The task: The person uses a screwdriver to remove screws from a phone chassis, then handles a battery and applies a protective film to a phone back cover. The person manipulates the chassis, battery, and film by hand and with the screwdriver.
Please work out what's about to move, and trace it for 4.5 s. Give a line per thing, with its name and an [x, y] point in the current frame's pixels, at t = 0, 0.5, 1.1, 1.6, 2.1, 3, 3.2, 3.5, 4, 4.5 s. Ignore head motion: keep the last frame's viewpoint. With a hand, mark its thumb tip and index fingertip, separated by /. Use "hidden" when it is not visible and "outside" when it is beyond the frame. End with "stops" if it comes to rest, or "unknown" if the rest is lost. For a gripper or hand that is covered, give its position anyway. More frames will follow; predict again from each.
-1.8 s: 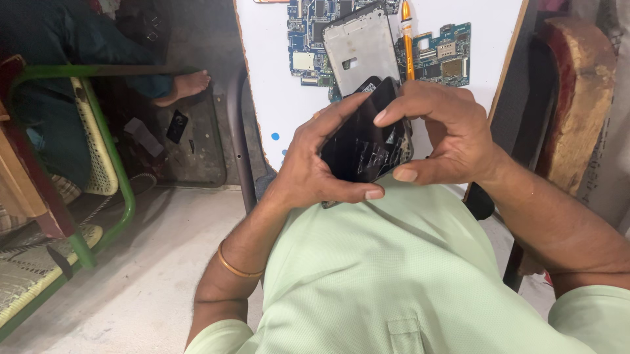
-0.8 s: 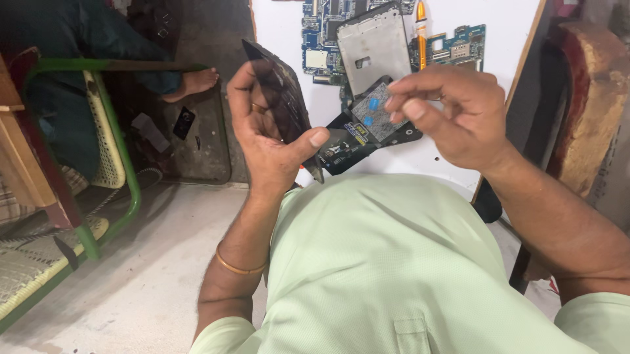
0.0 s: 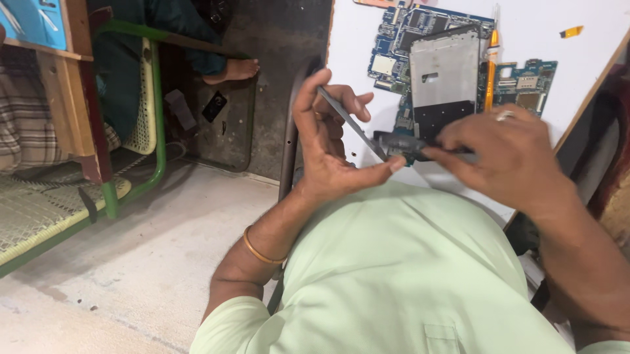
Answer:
cracked black phone screen: [351, 123] [391, 151] [389, 153] [399, 164] [414, 180] [421, 169] stops
printed protective film sheet: [418, 148] [495, 85] [573, 113] [573, 151] [578, 219] [496, 263] [496, 262] [496, 261] [490, 264] [478, 261]
left hand: [398, 160]/[325, 81] [427, 178]/[371, 111] [409, 150]/[389, 148] [419, 170]/[408, 161] [431, 187]/[418, 179] [437, 176]/[426, 166] stops
right hand: [436, 152]/[455, 145] [503, 108]/[513, 65] [497, 133]/[515, 94] [463, 157]/[475, 140] [468, 184]/[477, 167] [457, 190]/[459, 176] [458, 193]/[460, 179] [456, 192]/[458, 177] [457, 188]/[461, 182] [457, 181]/[456, 181]

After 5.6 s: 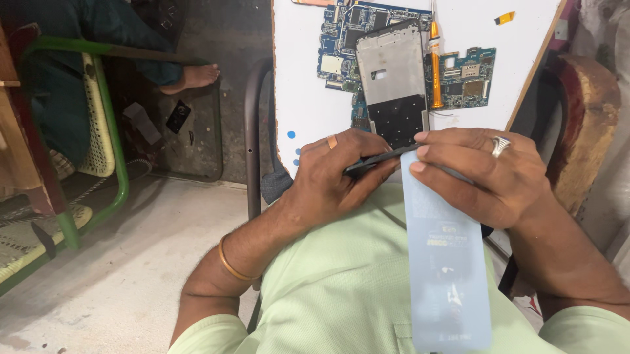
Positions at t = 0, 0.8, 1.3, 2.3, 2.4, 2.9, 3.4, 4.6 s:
cracked black phone screen: [380, 158] [378, 160] [379, 160] [376, 164] [375, 158] [359, 131] [381, 139] [390, 134]
printed protective film sheet: [446, 246] [428, 241] [428, 241] [428, 235] [439, 236] [543, 85] [533, 123] [426, 217]
left hand: [395, 165]/[382, 154] [394, 166]/[382, 156] [393, 166]/[382, 154] [395, 167]/[382, 152] [393, 159]/[381, 147] [385, 105]/[370, 86] [410, 125]/[399, 109] [406, 140]/[408, 116]
right hand: [413, 173]/[414, 164] [410, 172]/[417, 175] [412, 173]/[420, 178] [413, 163]/[418, 166] [416, 167]/[425, 162] [448, 100]/[454, 85] [433, 113]/[442, 99] [415, 139]/[418, 134]

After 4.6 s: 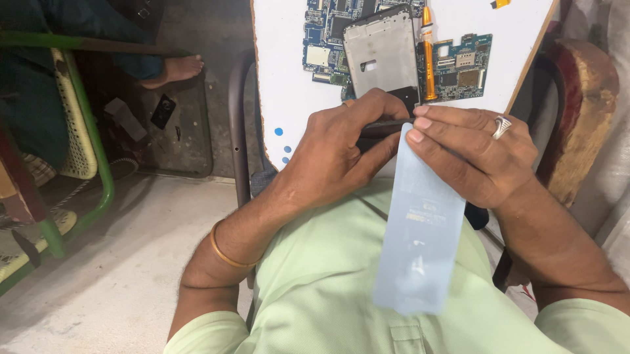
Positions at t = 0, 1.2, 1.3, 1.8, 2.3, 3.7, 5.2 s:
cracked black phone screen: [382, 133] [384, 132] [385, 132] [385, 133] [389, 139] [368, 123] [370, 123]
printed protective film sheet: [421, 218] [444, 203] [443, 200] [460, 125] [434, 106] [480, 148] [444, 170]
left hand: [399, 138]/[400, 113] [402, 137]/[402, 112] [402, 137]/[402, 112] [410, 129]/[399, 109] [407, 135]/[400, 115] [392, 111]/[385, 93] [394, 115]/[391, 93]
right hand: [408, 137]/[411, 132] [414, 140]/[417, 114] [416, 137]/[418, 113] [421, 120]/[427, 106] [427, 129]/[434, 104] [401, 101]/[402, 86] [408, 112]/[410, 88]

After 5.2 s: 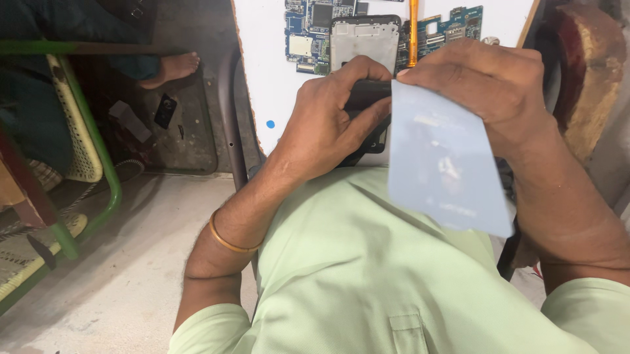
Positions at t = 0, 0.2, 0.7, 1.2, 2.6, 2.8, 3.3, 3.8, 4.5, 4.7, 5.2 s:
cracked black phone screen: [366, 113] [368, 112] [368, 114] [367, 115] [366, 116] [365, 113] [365, 114] [322, 107] [310, 127] [353, 123] [378, 119]
printed protective film sheet: [445, 157] [465, 159] [486, 127] [454, 146] [463, 142] [450, 150] [435, 149] [520, 31] [453, 77] [523, 60] [533, 56]
left hand: [391, 103]/[386, 80] [392, 101]/[386, 80] [391, 98]/[382, 79] [394, 97]/[385, 76] [393, 96]/[384, 75] [388, 98]/[382, 75] [383, 104]/[380, 79] [342, 73]/[330, 55] [318, 109]/[302, 93] [363, 95]/[353, 77] [399, 92]/[388, 59]
right hand: [404, 98]/[404, 74] [412, 94]/[410, 73] [402, 85]/[407, 68] [406, 90]/[405, 70] [406, 88]/[407, 71] [404, 88]/[402, 71] [402, 93]/[402, 72] [420, 79]/[429, 66] [368, 115]/[362, 90] [420, 85]/[425, 72] [429, 72]/[440, 55]

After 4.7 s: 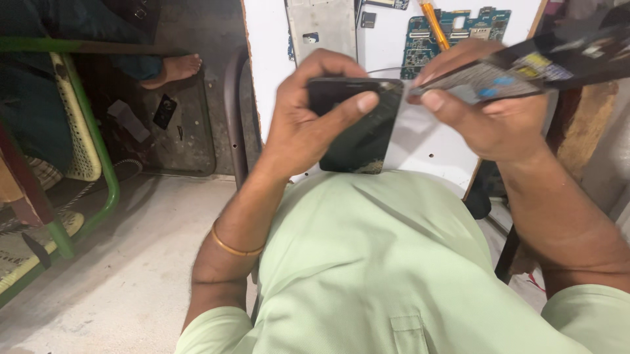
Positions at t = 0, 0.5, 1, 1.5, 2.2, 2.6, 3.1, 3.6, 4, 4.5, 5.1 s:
cracked black phone screen: [358, 126] [383, 123] [379, 115] [381, 117] [385, 122] [386, 120] [386, 122] stops
printed protective film sheet: [527, 69] [535, 65] [533, 56] [468, 80] [535, 153] [526, 169] [527, 171] [512, 181] [491, 182] [494, 128] [458, 72]
left hand: [369, 99]/[360, 81] [404, 97]/[394, 64] [414, 85]/[408, 58] [410, 94]/[406, 68] [407, 116]/[397, 89] [409, 116]/[399, 89] [410, 118]/[403, 89] [411, 117]/[405, 89] [410, 114]/[404, 86] [411, 117]/[404, 89] [408, 120]/[406, 96]
right hand: [425, 90]/[431, 78] [433, 78]/[444, 62] [437, 73]/[449, 53] [435, 75]/[438, 65] [430, 105]/[434, 91] [423, 114]/[428, 90] [428, 110]/[427, 92] [430, 105]/[426, 89] [426, 104]/[426, 87] [427, 106]/[431, 88] [431, 119]/[435, 75]

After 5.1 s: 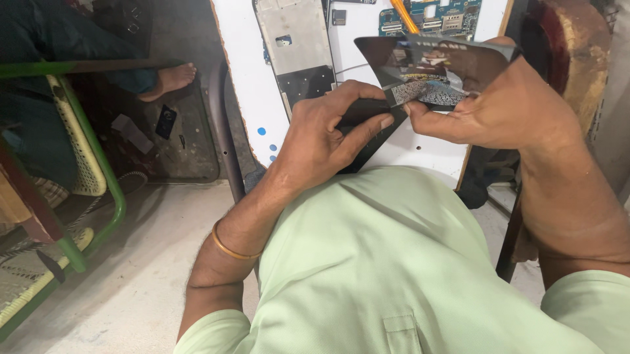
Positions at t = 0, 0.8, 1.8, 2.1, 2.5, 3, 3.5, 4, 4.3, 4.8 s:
cracked black phone screen: [368, 130] [310, 136] [348, 129] [349, 128] [350, 127] [350, 126] [356, 128] [355, 129] [316, 128] [327, 132]
printed protective film sheet: [435, 71] [512, 44] [496, 119] [498, 123] [474, 129] [446, 139] [437, 48] [429, 42] [425, 58] [477, 10]
left hand: [388, 123]/[385, 99] [319, 109]/[304, 94] [371, 116]/[362, 94] [371, 115]/[364, 94] [372, 113]/[364, 90] [371, 112]/[366, 88] [377, 112]/[370, 95] [375, 112]/[371, 96] [332, 97]/[323, 81] [343, 107]/[334, 89]
right hand: [413, 119]/[411, 76] [423, 101]/[428, 83] [393, 107]/[392, 92] [392, 107]/[392, 91] [393, 103]/[391, 86] [391, 113]/[387, 88] [402, 109]/[405, 62] [406, 107]/[403, 70] [406, 103]/[412, 64] [441, 44]/[429, 34]

